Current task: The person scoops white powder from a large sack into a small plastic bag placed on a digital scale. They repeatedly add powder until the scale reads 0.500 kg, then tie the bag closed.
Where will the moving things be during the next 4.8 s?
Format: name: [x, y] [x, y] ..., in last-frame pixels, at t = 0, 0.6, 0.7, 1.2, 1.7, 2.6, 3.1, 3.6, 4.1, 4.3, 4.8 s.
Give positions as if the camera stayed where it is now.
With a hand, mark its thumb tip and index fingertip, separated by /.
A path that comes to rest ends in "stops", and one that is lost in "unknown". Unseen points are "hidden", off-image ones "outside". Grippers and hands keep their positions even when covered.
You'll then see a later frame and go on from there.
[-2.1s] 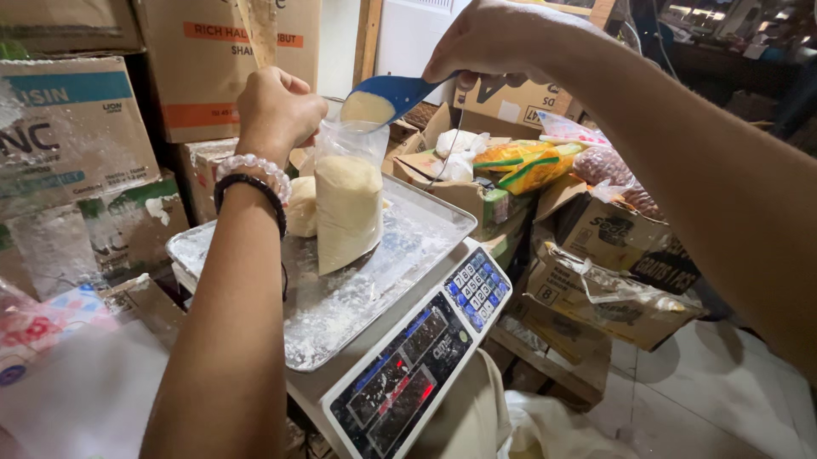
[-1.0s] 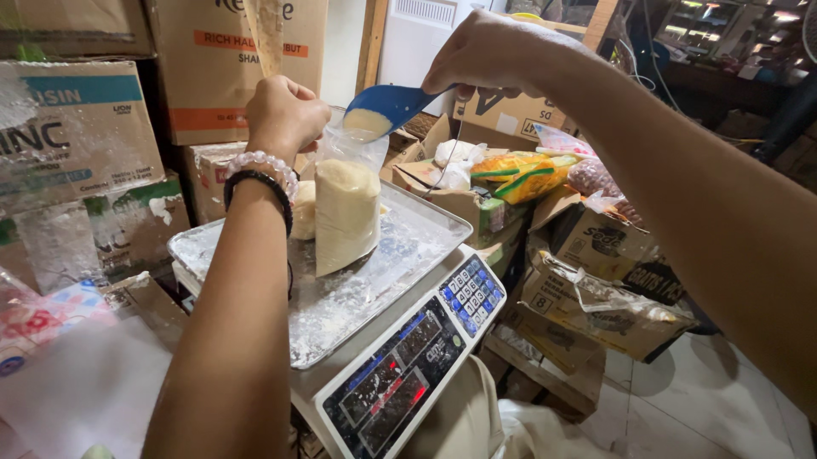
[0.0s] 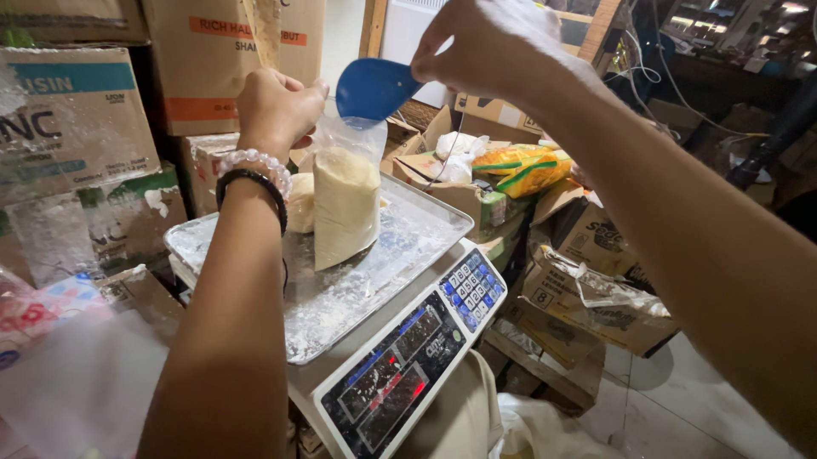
blue plastic scoop: [375, 91] [443, 113] [464, 143] [480, 181] [479, 196] [465, 203] [475, 213] [494, 237] [520, 268] [532, 285] [572, 334]
left hand: [322, 87]/[308, 101] [333, 91]/[314, 136] [330, 110]/[314, 139] [324, 104]/[326, 111] [296, 65]/[303, 126] [303, 99]/[306, 144] [331, 115]/[322, 140] [421, 170]/[413, 184] [495, 221]/[484, 241] [512, 234]/[500, 242] [552, 283]/[532, 284]
right hand: [405, 69]/[416, 63] [504, 130]/[507, 144] [521, 156]/[527, 177] [534, 197]/[528, 208] [531, 215]/[530, 225] [518, 219]/[515, 235] [531, 232]/[525, 251] [550, 257]/[543, 271] [573, 291]/[563, 301] [589, 310]/[577, 317] [626, 369]/[613, 374]

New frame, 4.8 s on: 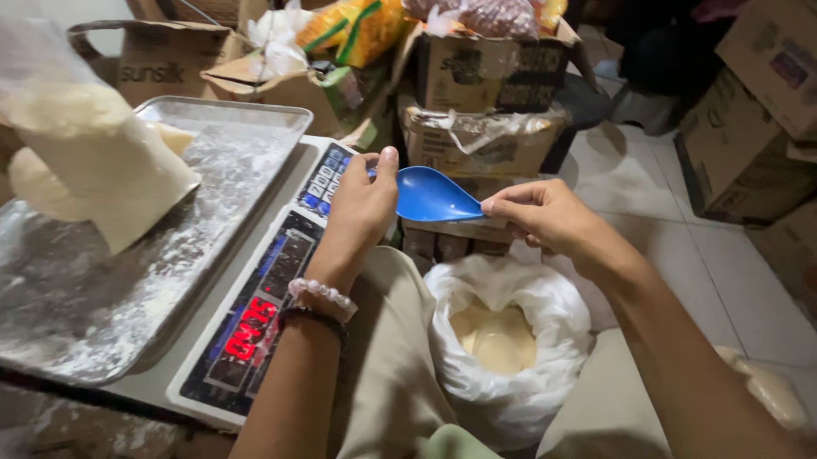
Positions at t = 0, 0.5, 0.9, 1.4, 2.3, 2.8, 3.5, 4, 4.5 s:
blue plastic scoop: [431, 195] [483, 247] [499, 290] [472, 322] [470, 338] [467, 337] [488, 333] [504, 323] [511, 316]
left hand: [391, 150]/[381, 159] [450, 207]/[445, 222] [468, 262]/[465, 273] [480, 342]/[472, 344] [469, 364]/[465, 366] [466, 361]/[463, 365] [470, 349]/[468, 353] [478, 313]/[458, 297] [470, 303]/[448, 294]
right hand: [489, 206]/[483, 216] [528, 260]/[522, 265] [534, 301]/[531, 306] [492, 331]/[492, 328] [488, 343]/[492, 345] [489, 348]/[487, 349] [519, 349]/[516, 351] [538, 343]/[533, 343] [551, 338]/[546, 338]

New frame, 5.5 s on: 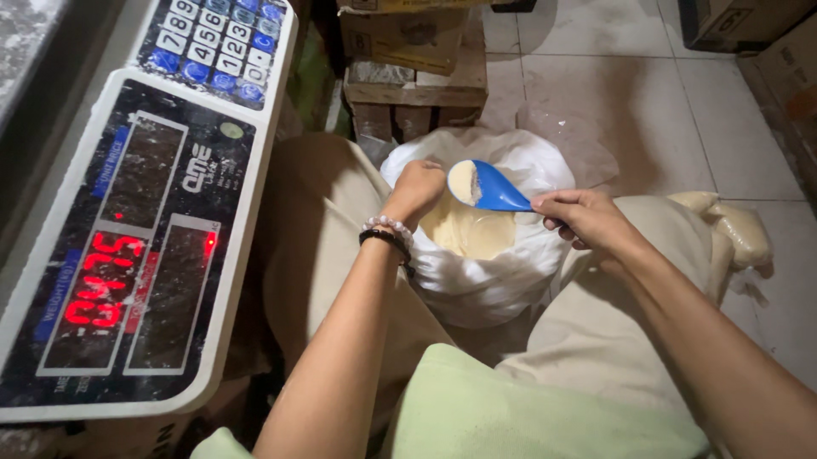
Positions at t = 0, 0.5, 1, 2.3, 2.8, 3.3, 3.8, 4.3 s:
blue plastic scoop: [484, 186] [488, 173] [468, 150] [290, 8] outside outside hidden hidden
left hand: [436, 178]/[443, 173] [432, 169]/[447, 163] [395, 161]/[421, 133] [142, 46]/outside outside outside unknown
right hand: [537, 208]/[533, 211] [554, 186]/[546, 190] [545, 163]/[541, 176] outside/[427, 31] outside unknown

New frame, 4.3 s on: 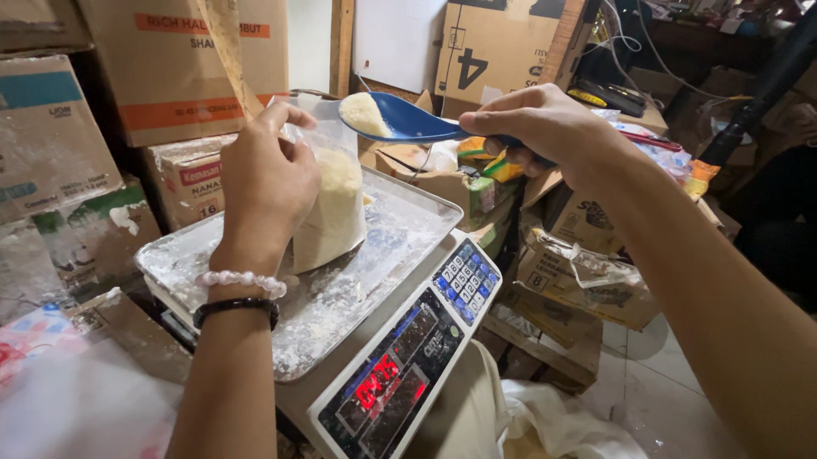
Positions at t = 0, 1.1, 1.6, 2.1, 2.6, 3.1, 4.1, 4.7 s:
blue plastic scoop: [388, 119] [349, 102] [355, 103] [355, 103] [355, 104] [345, 96] [335, 84] [335, 80]
left hand: [300, 143]/[310, 125] [268, 130]/[296, 108] [265, 122]/[275, 110] [271, 118]/[282, 107] [270, 112]/[284, 105] [274, 110]/[286, 106] [250, 113]/[277, 99] [242, 118]/[266, 97]
right hand: [466, 120]/[469, 137] [411, 81]/[424, 86] [412, 71]/[427, 70] [406, 67]/[416, 63] [403, 71]/[415, 68] [380, 64]/[400, 58] [380, 60]/[393, 45] [385, 57]/[397, 45]

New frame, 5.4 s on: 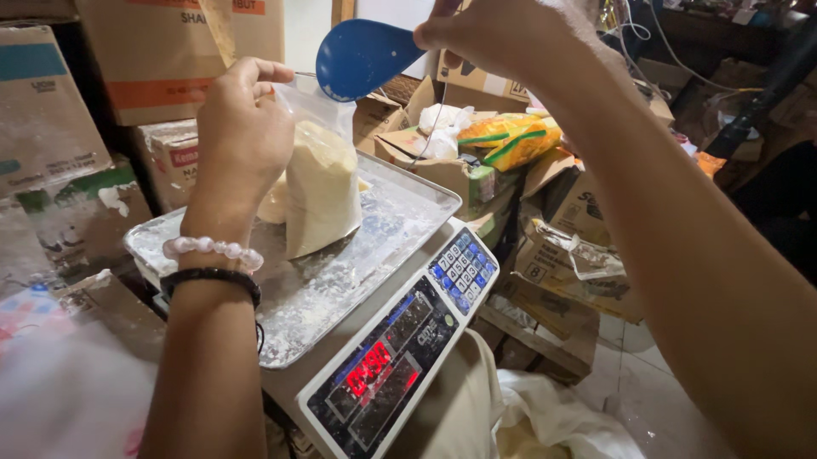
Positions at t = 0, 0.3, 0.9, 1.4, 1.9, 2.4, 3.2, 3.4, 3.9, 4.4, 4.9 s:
blue plastic scoop: [364, 59] [376, 71] [420, 101] [476, 128] [553, 193] [605, 282] [613, 389] [611, 408] [548, 452] outside outside
left hand: [270, 98]/[287, 76] [282, 94]/[303, 68] [356, 104]/[375, 81] [418, 129]/[441, 95] [512, 194]/[528, 162] [565, 273]/[576, 238] [567, 368]/[569, 342] [566, 387]/[564, 364] [531, 432]/[523, 429] unknown
right hand: [420, 36]/[433, 35] [447, 59]/[463, 60] [484, 89]/[499, 87] [552, 129]/[563, 128] [623, 203]/[628, 202] [674, 302]/[674, 306] [662, 411]/[667, 418] [661, 435]/[664, 439] outside outside outside

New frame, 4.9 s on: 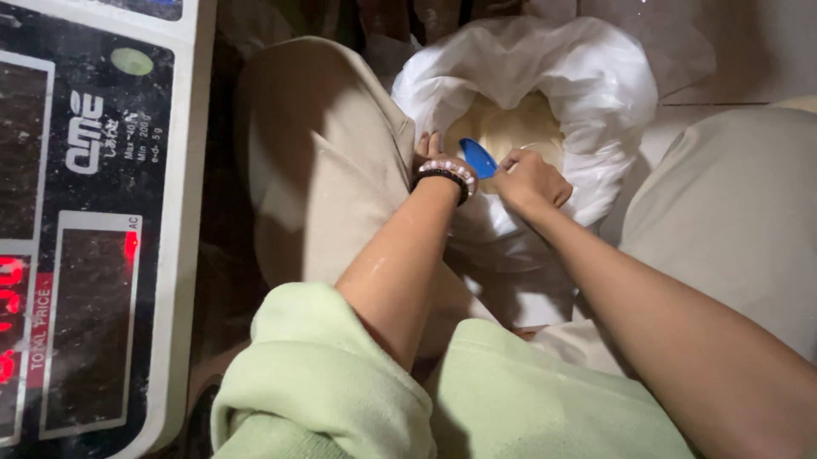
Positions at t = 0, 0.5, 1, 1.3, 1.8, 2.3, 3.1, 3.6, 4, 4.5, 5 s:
blue plastic scoop: [476, 158] [494, 132] [528, 125] [548, 116] [565, 105] [578, 92] [589, 42] [527, 34] outside hidden hidden
right hand: [501, 175]/[503, 172] [532, 156]/[531, 155] [573, 153]/[571, 156] [601, 150]/[597, 153] [632, 140]/[628, 147] [671, 129]/[663, 140] [754, 88]/[734, 104] [743, 63]/[738, 116] outside unknown

